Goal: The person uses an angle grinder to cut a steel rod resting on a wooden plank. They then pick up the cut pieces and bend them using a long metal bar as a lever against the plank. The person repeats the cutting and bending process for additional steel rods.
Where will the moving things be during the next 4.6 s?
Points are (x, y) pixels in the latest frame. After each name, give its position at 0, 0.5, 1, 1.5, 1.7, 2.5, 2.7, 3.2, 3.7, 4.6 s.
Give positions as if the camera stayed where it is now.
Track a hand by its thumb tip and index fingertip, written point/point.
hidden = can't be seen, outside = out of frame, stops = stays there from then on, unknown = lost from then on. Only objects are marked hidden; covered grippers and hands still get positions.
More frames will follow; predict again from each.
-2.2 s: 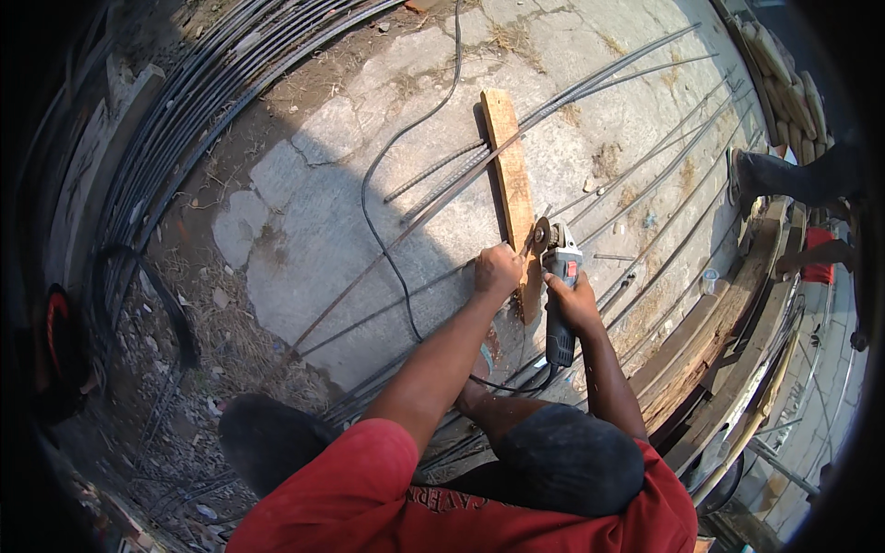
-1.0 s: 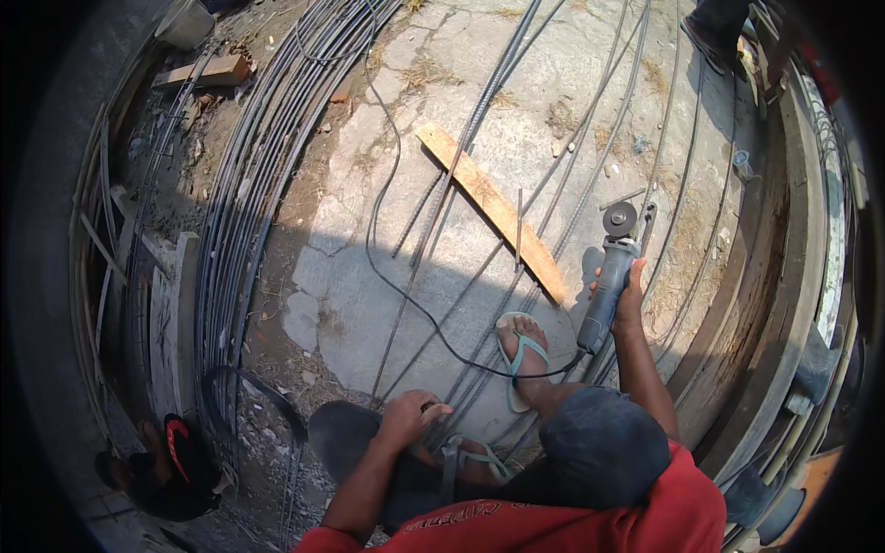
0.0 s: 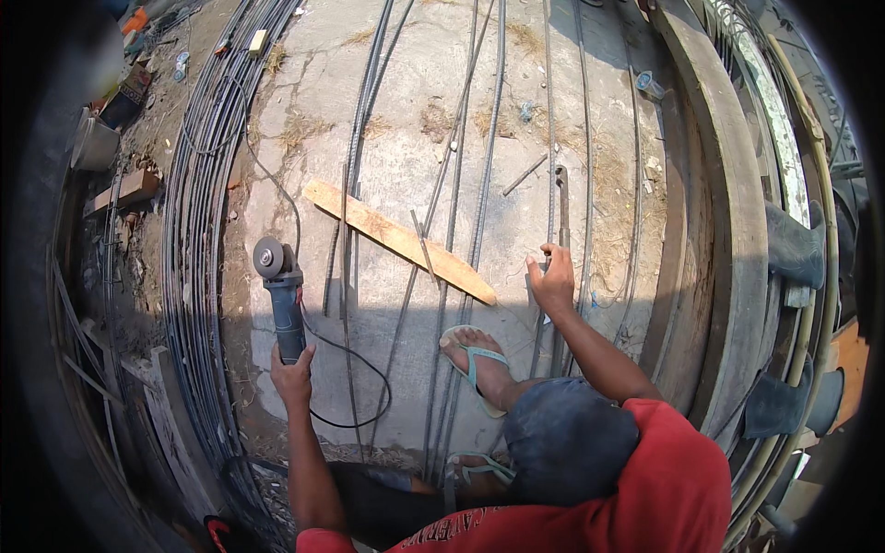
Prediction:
angle grinder: (283, 301) (280, 314) (282, 319) stops
long metal bending bar: (564, 256) (568, 262) (556, 261) (556, 261) (556, 261) (576, 265) (568, 238) (488, 210) (494, 247) (497, 249)
short steel rod piece: (423, 246) (423, 246) (423, 246) (424, 247) (422, 242) (406, 217) (406, 211) (405, 212) (399, 219) (404, 222)
left hand: (313, 347)/(298, 347) (300, 342)/(288, 345) (302, 346)/(275, 350) (448, 274)/(430, 279) (435, 266)/(426, 272) (401, 231)/(390, 232) (396, 226)/(386, 227) (402, 230)/(386, 224) (402, 234)/(378, 223) (401, 234)/(392, 237)
right hand: (528, 264)/(543, 249) (561, 289)/(577, 286) (518, 215)/(519, 199) (463, 296)/(474, 253) (508, 294)/(527, 265) (573, 292)/(573, 296) (560, 283)/(562, 284) (517, 250)/(520, 259) (512, 258)/(522, 271) (520, 271)/(522, 273)

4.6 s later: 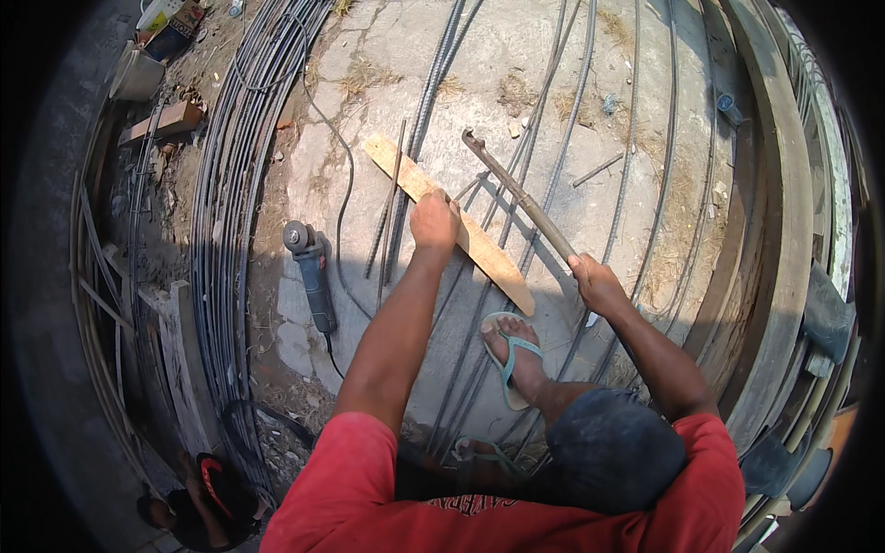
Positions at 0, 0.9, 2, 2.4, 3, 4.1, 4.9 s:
long metal bending bar: (560, 242) (559, 208) (551, 263) (563, 237) (571, 264) (618, 257) (617, 274)
short steel rod piece: (463, 191) (464, 191) (458, 202) (456, 206) (450, 209) (479, 208) (471, 160)
left hand: (457, 203)/(446, 204) (448, 211)/(443, 207) (443, 210)/(415, 188) (438, 210)/(415, 189) (453, 208)/(447, 193) (468, 205)/(464, 197) (581, 195)/(573, 184)
right hand: (575, 268)/(575, 270) (574, 241)/(578, 247) (564, 279)/(581, 281) (576, 289)/(584, 297) (580, 300)/(588, 300) (581, 276)/(599, 250) (603, 315)/(615, 314)

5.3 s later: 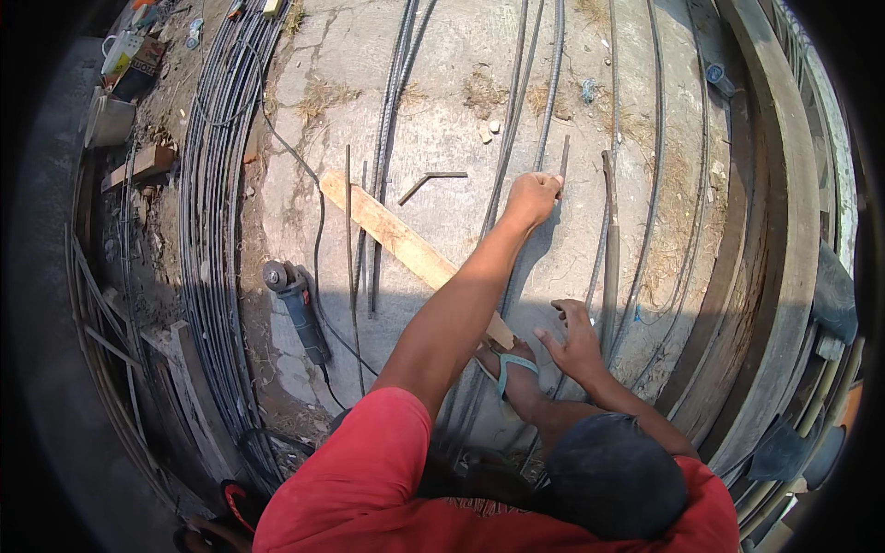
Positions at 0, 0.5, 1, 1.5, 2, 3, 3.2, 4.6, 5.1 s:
wooden plank: (413, 253) (444, 247) (532, 229) (420, 126) (316, 114) stops
long metal bending bar: (611, 256) (611, 256) (611, 256) (611, 256) (611, 256) (611, 246) (642, 225) (363, 124) (375, 184)
short steel rod piece: (563, 167) (374, 332) (362, 362) (380, 363) (288, 303) (242, 124) (309, 73) (289, 71) (269, 71)
left hand: (561, 185)/(551, 196) (405, 361)/(416, 343) (380, 363)/(401, 363) (387, 367)/(412, 356) (318, 323)/(346, 317) (276, 145)/(269, 149) (313, 96)/(310, 107) (330, 97)/(331, 94) (320, 103)/(300, 89)
right hand: (540, 334)/(561, 298) (545, 329)/(551, 300) (637, 310)/(643, 289) (470, 238)/(480, 225) (387, 206)/(400, 169) (611, 268)/(621, 274) (631, 246)/(639, 248) (382, 191)/(395, 190) (388, 205)/(407, 211)

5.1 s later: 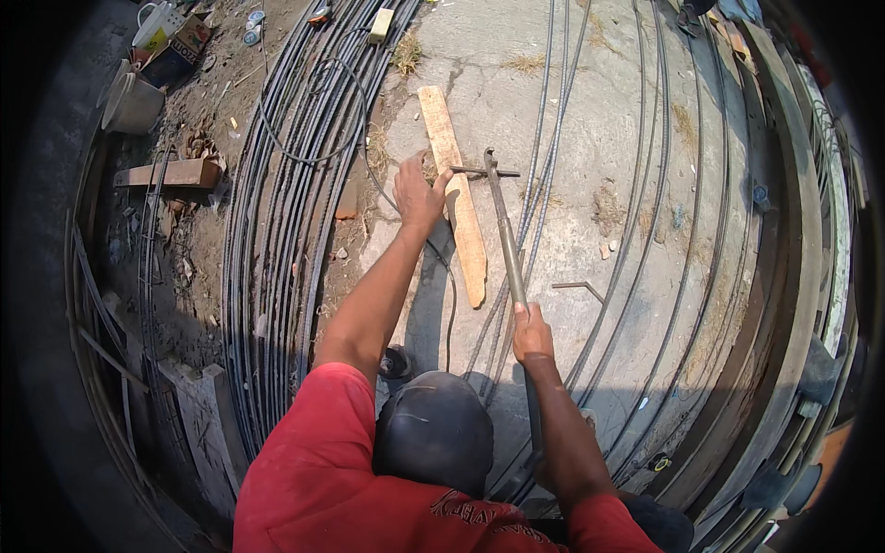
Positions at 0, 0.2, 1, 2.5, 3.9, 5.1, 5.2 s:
long metal bending bar: (517, 290) (539, 253) (665, 261) (680, 288) stops
short steel rod piece: (585, 285) (585, 285) (608, 315) (479, 168) (558, 269) (595, 243) (585, 241)
short steel rod piece: (484, 171) (521, 107) stops
left hand: (445, 176)/(421, 152) (438, 200)/(411, 185) (627, 381)/(623, 346) (474, 175)/(462, 177) (556, 277)/(551, 265) (539, 253)/(539, 238) (554, 244)/(554, 234)
right hand: (516, 306)/(524, 308) (518, 308)/(528, 307) (660, 293)/(671, 293) (500, 182)/(505, 178) (585, 282)/(587, 279) (690, 306)/(692, 308) (661, 334)/(670, 334)

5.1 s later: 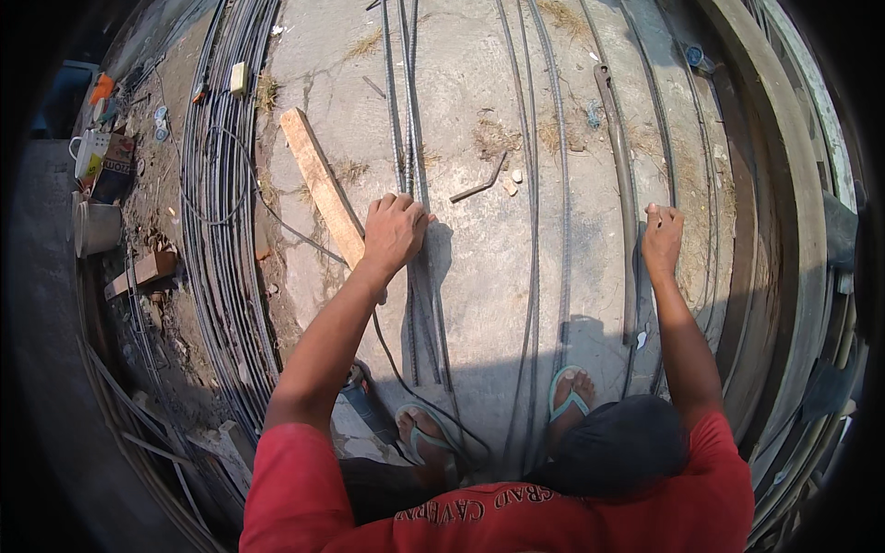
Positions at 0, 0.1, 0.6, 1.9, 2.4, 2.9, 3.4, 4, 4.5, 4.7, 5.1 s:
wooden plank: (328, 199) (328, 199) (328, 199) (328, 199) (328, 199) (307, 217) (271, 219) (271, 219) (271, 219) (271, 219) (281, 225)
long metal bending bar: (626, 200) (626, 200) (619, 197) (405, 254) (405, 205) (418, 291) (477, 241) (502, 272) (425, 257) (399, 266) (393, 263)
short steel rod piece: (488, 184) (476, 186) (359, 191) (350, 193) (347, 185) (352, 176) (352, 176) (361, 179) (317, 172) (313, 175) (321, 176)
left hand: (428, 220)/(422, 205) (443, 205)/(441, 194) (334, 187)/(330, 182) (329, 179)/(326, 190) (308, 175)/(308, 183) (304, 195)/(290, 204) (338, 192)/(330, 176) (344, 158)/(336, 167) (302, 179)/(296, 172) (305, 178)/(288, 175) (336, 203)/(297, 196)
right hand: (647, 208)/(652, 210) (628, 254)/(641, 250) (618, 252)/(636, 241) (444, 301)/(453, 313) (439, 313)/(445, 320) (441, 303)/(447, 325) (483, 262)/(495, 276) (498, 304)/(508, 314) (442, 302)/(449, 317) (422, 299)/(433, 315) (415, 302)/(428, 315)

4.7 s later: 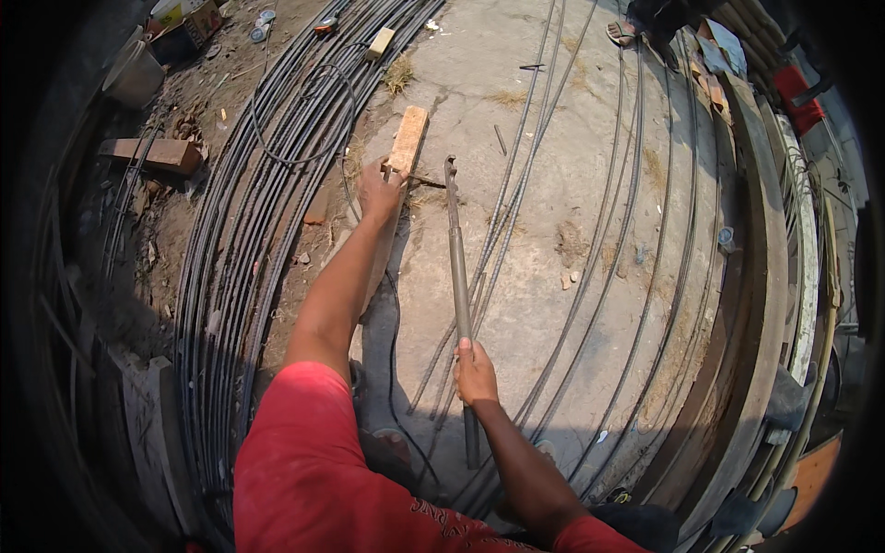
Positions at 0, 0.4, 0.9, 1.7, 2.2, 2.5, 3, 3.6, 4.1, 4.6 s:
wooden plank: (391, 205) (396, 211) (414, 219) (418, 221) (408, 222) (401, 226) (393, 222) stops
long metal bending bar: (462, 304) (455, 299) (451, 299) (440, 300) (448, 313) (500, 307) (536, 307) stops
short steel rod piece: (418, 178) (429, 186) (429, 186) (429, 186) (429, 186) (429, 186) (418, 190) (453, 213) (483, 235) (466, 215)
left hand: (403, 175)/(386, 161) (418, 215)/(382, 185) (421, 214)/(406, 201) (403, 212)/(404, 210) (379, 196)/(379, 199) (388, 193)/(376, 187) (410, 169)/(390, 171) (442, 217)/(444, 209) (469, 238)/(454, 264) (452, 216)/(459, 226)
right hand: (463, 341)/(458, 357) (455, 340)/(452, 356) (452, 334)/(452, 340) (441, 324)/(439, 344) (449, 336)/(455, 350) (494, 344)/(492, 354) (515, 350)/(539, 332) (446, 234)/(449, 250) (486, 248)/(493, 256) (465, 224)/(459, 243)

